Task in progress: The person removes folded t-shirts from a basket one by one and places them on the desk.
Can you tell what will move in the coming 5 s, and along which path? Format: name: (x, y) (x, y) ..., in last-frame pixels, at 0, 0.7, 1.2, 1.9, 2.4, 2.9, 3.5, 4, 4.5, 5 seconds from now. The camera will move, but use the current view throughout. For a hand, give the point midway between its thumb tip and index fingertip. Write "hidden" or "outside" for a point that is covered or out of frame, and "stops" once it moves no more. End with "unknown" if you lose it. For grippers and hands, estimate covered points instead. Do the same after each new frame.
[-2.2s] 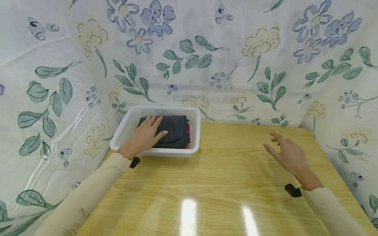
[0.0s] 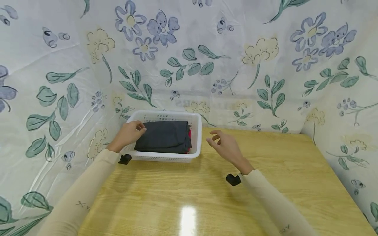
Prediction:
right hand: (198, 136) (179, 133) (173, 131) (169, 132) (169, 130) (169, 130) (165, 131) (164, 134) (164, 131) (170, 127)

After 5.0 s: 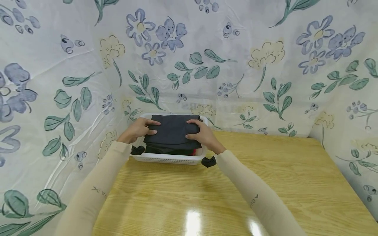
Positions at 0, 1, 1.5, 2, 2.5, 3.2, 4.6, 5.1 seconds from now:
folded dark gray t-shirt: (174, 131) (188, 129) (197, 128) (206, 128) (216, 129) (227, 132) (239, 140) (240, 144)
left hand: (150, 127) (163, 124) (171, 124) (180, 122) (189, 123) (201, 125) (214, 132) (214, 137)
right hand: (177, 129) (193, 126) (201, 125) (210, 125) (220, 127) (231, 130) (240, 138) (240, 141)

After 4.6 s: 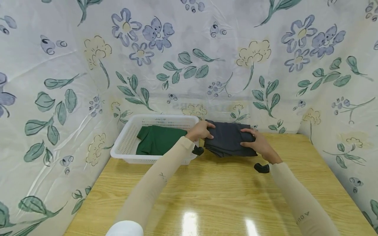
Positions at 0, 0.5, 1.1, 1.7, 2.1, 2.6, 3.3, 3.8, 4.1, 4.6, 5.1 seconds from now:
folded dark gray t-shirt: (229, 138) (231, 143) (231, 145) stops
left hand: (205, 132) (206, 136) (206, 138) (203, 140) (208, 141) (209, 136) (199, 131) (187, 129) (177, 129) (164, 131) (156, 131)
right hand: (230, 136) (231, 140) (230, 141) (232, 142) (239, 137) (237, 133) (222, 130) (210, 131) (204, 131) (190, 131) (173, 133)

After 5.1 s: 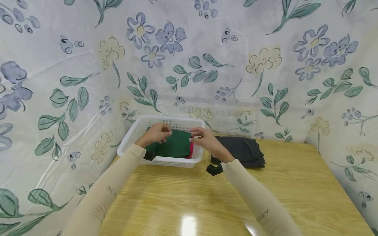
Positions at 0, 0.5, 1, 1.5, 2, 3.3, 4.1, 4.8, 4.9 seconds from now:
left hand: (163, 132) (152, 130) (144, 136) (146, 135) (148, 134) (148, 137) stops
right hand: (180, 135) (170, 137) (171, 137) (173, 136) (172, 134) (169, 140) stops

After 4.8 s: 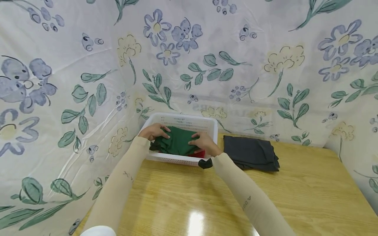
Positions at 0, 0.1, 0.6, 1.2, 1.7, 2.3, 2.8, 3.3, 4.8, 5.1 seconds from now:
folded green t-shirt: (178, 141) (178, 141) (180, 137) (184, 133) (190, 131) (196, 132) (201, 132) (209, 132) (236, 138) (241, 140)
left hand: (161, 135) (161, 135) (161, 130) (165, 126) (170, 125) (176, 125) (182, 126) (189, 125) (214, 132) (219, 133)
right hand: (180, 139) (180, 139) (181, 136) (187, 130) (194, 128) (200, 129) (207, 129) (215, 129) (240, 136) (245, 138)

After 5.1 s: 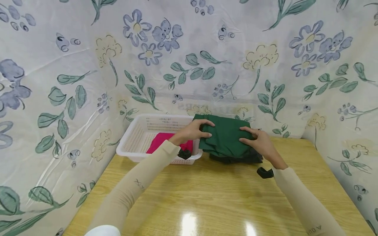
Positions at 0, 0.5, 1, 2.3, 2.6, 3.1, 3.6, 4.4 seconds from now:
folded green t-shirt: (225, 136) (232, 138) (238, 140) (263, 148) (272, 150) (279, 155) (283, 156) (283, 157)
left hand: (204, 130) (211, 132) (219, 133) (242, 143) (250, 144) (258, 150) (262, 150) (262, 151)
right hand: (229, 134) (237, 135) (244, 137) (268, 147) (276, 149) (281, 153) (286, 154) (286, 153)

